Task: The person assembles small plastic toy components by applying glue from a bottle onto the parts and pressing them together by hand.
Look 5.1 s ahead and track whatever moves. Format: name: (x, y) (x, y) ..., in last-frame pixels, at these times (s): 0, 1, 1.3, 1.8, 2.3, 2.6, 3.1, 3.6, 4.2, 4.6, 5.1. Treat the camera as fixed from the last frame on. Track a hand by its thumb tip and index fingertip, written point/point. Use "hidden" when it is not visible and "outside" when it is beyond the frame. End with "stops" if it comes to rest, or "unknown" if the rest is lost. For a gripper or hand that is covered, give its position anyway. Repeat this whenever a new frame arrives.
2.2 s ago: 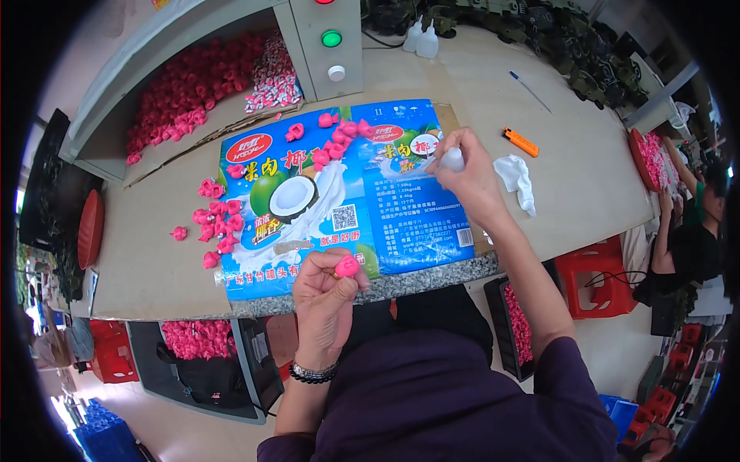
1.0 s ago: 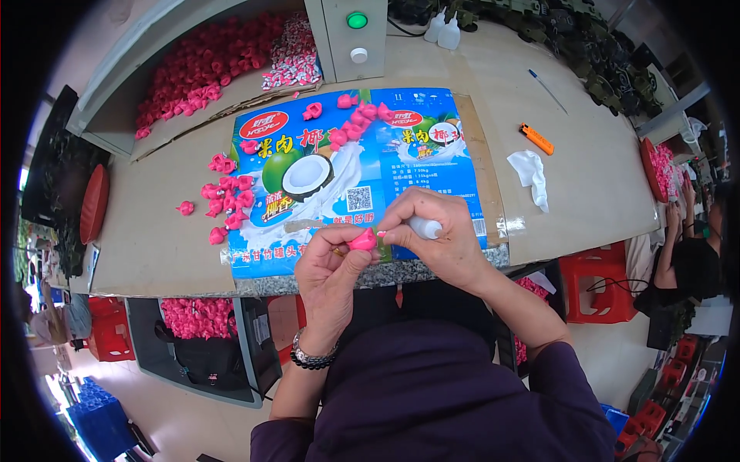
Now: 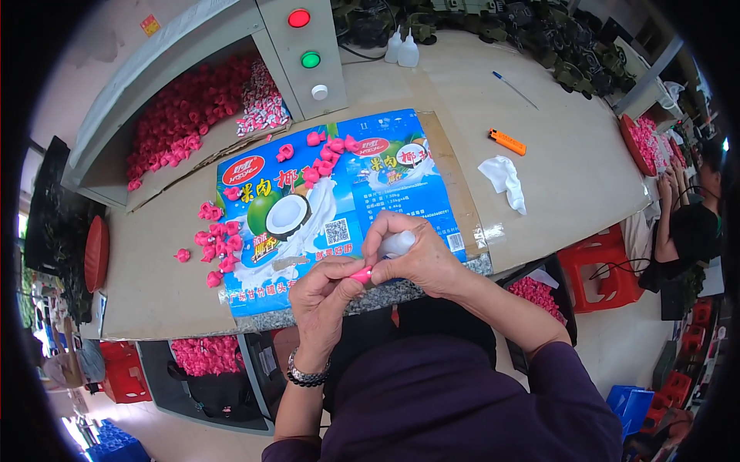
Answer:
white glue bottle: (398, 244) (406, 238) (405, 242) (409, 228) (412, 229) (412, 225) (408, 246) (402, 248) (410, 246) stops
pink plastic toy head: (286, 152) (286, 152) (286, 152) (286, 152) (287, 148) (314, 204) (346, 270) (350, 272) (346, 268) stops
left hand: (359, 281)/(359, 265) (366, 271)/(364, 255) (363, 272)/(363, 257) (225, 216)/(222, 203) (290, 155)/(285, 144) (302, 199)/(310, 191) (319, 264)/(357, 263) (318, 262)/(359, 269) (324, 266)/(349, 262) (340, 277)/(339, 262) (344, 283)/(333, 268)
right hand: (367, 283)/(373, 254) (373, 270)/(382, 245) (372, 270)/(381, 247) (380, 242)/(386, 233) (382, 242)/(388, 230) (400, 239)/(403, 211) (416, 246)/(413, 231) (411, 247)/(406, 236) (416, 245)/(411, 234) (414, 248)/(410, 237) (414, 251)/(410, 240)

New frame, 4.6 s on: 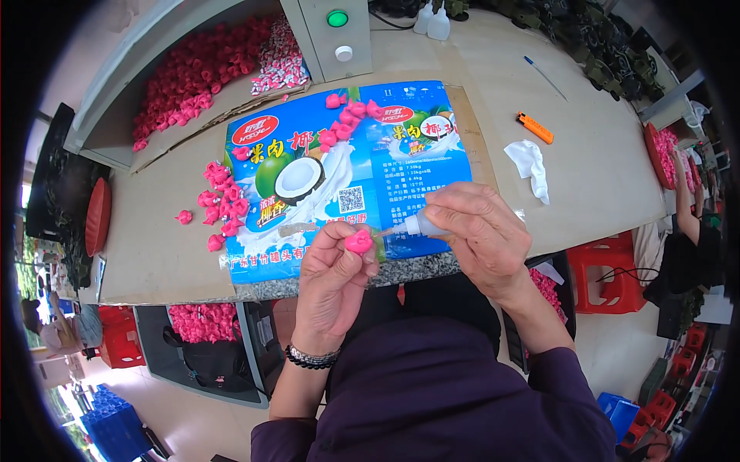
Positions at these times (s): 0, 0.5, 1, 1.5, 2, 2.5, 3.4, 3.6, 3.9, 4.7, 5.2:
white glue bottle: (430, 223) (431, 227) (450, 188) (407, 126) (439, 144) (442, 219) (448, 223) (403, 231) (407, 230) (407, 222) (405, 220)
pink plastic toy head: (358, 241) (357, 243) (354, 242) (359, 247) (364, 239) (375, 236) (383, 245) (338, 257) (348, 249) (361, 252) (364, 250)
left hand: (354, 248)/(353, 231) (356, 256)/(346, 237) (353, 254)/(345, 237) (353, 258)/(352, 244) (356, 239)/(362, 227) (367, 234)/(375, 228) (379, 244)/(382, 239) (343, 255)/(347, 244) (346, 250)/(353, 239) (356, 253)/(361, 242) (354, 246)/(361, 241)
right hand: (436, 224)/(434, 212) (436, 228)/(434, 215) (444, 197)/(448, 172) (397, 139)/(401, 127) (411, 156)/(414, 156) (402, 217)/(406, 214) (402, 233)/(409, 226) (367, 241)/(371, 234) (367, 244)/(375, 234) stops

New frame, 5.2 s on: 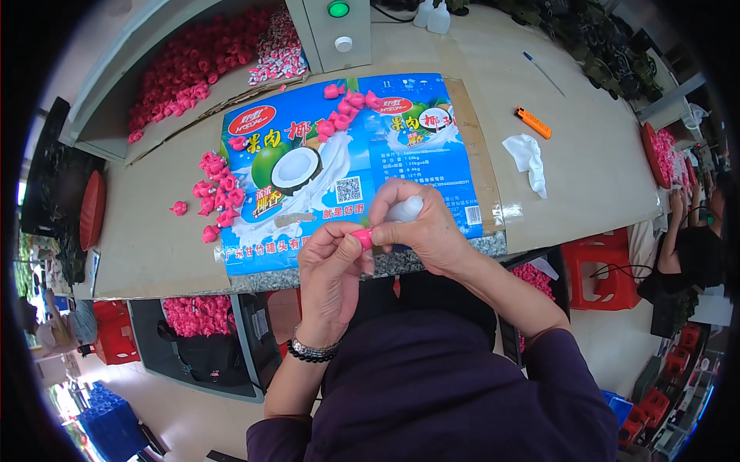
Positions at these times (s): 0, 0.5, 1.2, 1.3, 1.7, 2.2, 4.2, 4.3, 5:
white glue bottle: (404, 210) (400, 205) (432, 164) (434, 156) (444, 156) (455, 163) (447, 152) (447, 151) (546, 162)
bunch of pink plastic toy heads: (219, 193) (219, 193) (216, 180) (214, 180) (194, 183) (197, 192) stops
handful of tiny pink and white toy parts: hidden hidden hidden hidden (271, 69) (281, 58) (363, 92) (375, 94) (426, 134)
left hand: (351, 235)/(359, 231) (340, 231)/(358, 230) (232, 195)/(227, 173) (244, 186)/(234, 160) (230, 168)/(217, 148) (296, 61)/(282, 44) (373, 81)/(373, 106) (393, 84)/(389, 108) (427, 143)/(421, 128)
right hand: (368, 238)/(379, 221) (365, 230)/(365, 213) (404, 173)/(403, 160) (407, 164)/(406, 151) (418, 160)/(418, 155) (426, 164)/(427, 160) (414, 150)/(416, 148) (416, 146)/(418, 145) (520, 136)/(528, 132)

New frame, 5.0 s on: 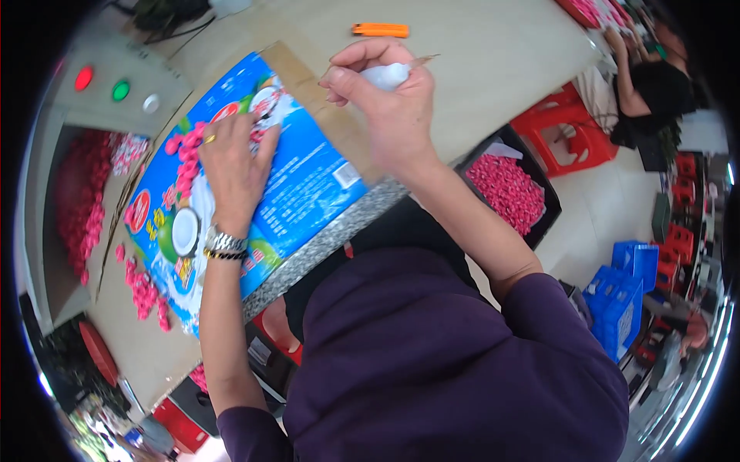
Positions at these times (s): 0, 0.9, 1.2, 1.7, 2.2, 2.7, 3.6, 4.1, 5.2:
white glue bottle: (385, 77) (609, 160) (611, 173) (581, 170) (385, 152) (332, 116) (284, 107) (291, 105) (281, 219)
pink plastic toy head: hidden hidden hidden hidden hidden (213, 146) (214, 189) (225, 202) (268, 254)
handful of tiny pink and white toy parts: (257, 129) (254, 133) (248, 136) (237, 153) stops
left hand: (271, 130)/(258, 121) (248, 131)/(248, 114) (234, 129)/(227, 115) (170, 177)/(174, 165) (189, 217)/(172, 212) (214, 171)/(200, 175) (187, 228)/(201, 214) (195, 244)/(209, 218) (220, 262)/(261, 252)
right hand: (333, 72)/(341, 59) (598, 135)/(602, 133) (601, 149)/(605, 146) (561, 148)/(564, 145) (346, 166)/(350, 158) (305, 139)/(299, 121) (274, 126)/(282, 93) (289, 119)/(279, 90) (277, 241)/(270, 219)

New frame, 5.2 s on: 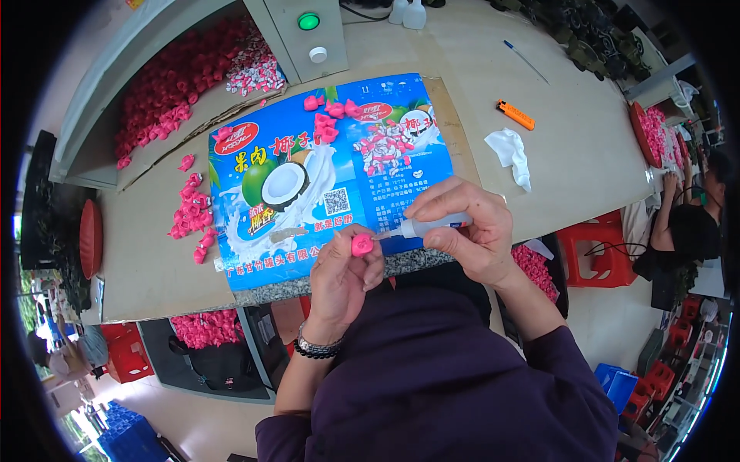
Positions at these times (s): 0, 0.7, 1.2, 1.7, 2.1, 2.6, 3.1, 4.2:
white glue bottle: (437, 223) (447, 224) (445, 225) (442, 232) (459, 172) (434, 166) (439, 199) (420, 217)
pink plastic toy head: (362, 245) (362, 233) (368, 235) (368, 237) (358, 236) (376, 243) (369, 241) (382, 254)
tiny pink and white toy part: hidden hidden hidden hidden hidden hidden (400, 205) (391, 249)
left hand: (330, 229)/(373, 240) (344, 235)/(365, 230) (366, 248)/(360, 228) (370, 251)/(354, 231) (359, 251)/(349, 235) (370, 255)/(367, 243) (366, 251)/(363, 235) (380, 256)/(380, 243)
right hand: (424, 237)/(426, 218) (433, 240)/(437, 215) (431, 239)/(437, 217) (428, 251)/(434, 229) (440, 187)/(452, 147) (419, 175)/(425, 164) (405, 207)/(411, 198) (393, 262)/(405, 237)

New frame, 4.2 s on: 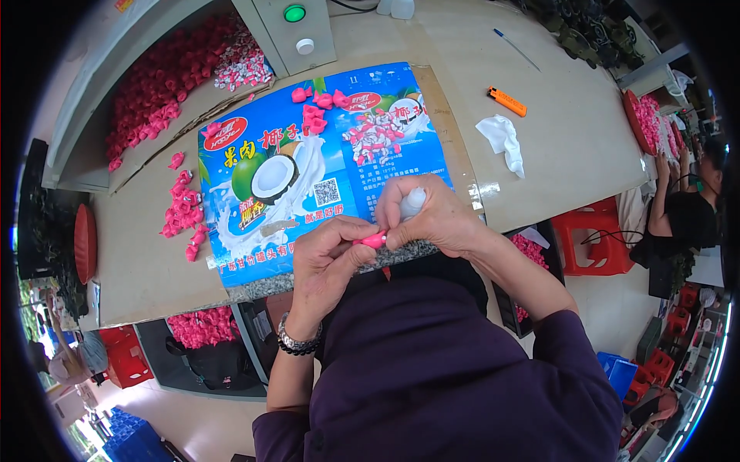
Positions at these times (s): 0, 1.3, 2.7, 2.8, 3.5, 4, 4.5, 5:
white glue bottle: (412, 204) (402, 188) (416, 203) (414, 204) (421, 201) (418, 202) (416, 204) (435, 154)
pink plastic toy head: (372, 241) (261, 202) (238, 217) stops
pink plastic toy head: (314, 126) (314, 126) (347, 226) (348, 229) (345, 221) (347, 220) (346, 216) (359, 230)
left hand: (372, 246)/(372, 232) (270, 211)/(271, 193) (319, 208)/(358, 223) (319, 208)/(358, 226) (327, 220)/(349, 217) (343, 226)/(342, 213) (349, 225)/(339, 214) (355, 238)/(356, 225)
right hand: (385, 251)/(397, 225) (373, 210)/(380, 193) (424, 205)/(421, 189) (424, 207)/(420, 192) (427, 203)/(428, 189) (422, 203)/(420, 190) (420, 206)/(418, 193) (418, 159)/(419, 144)

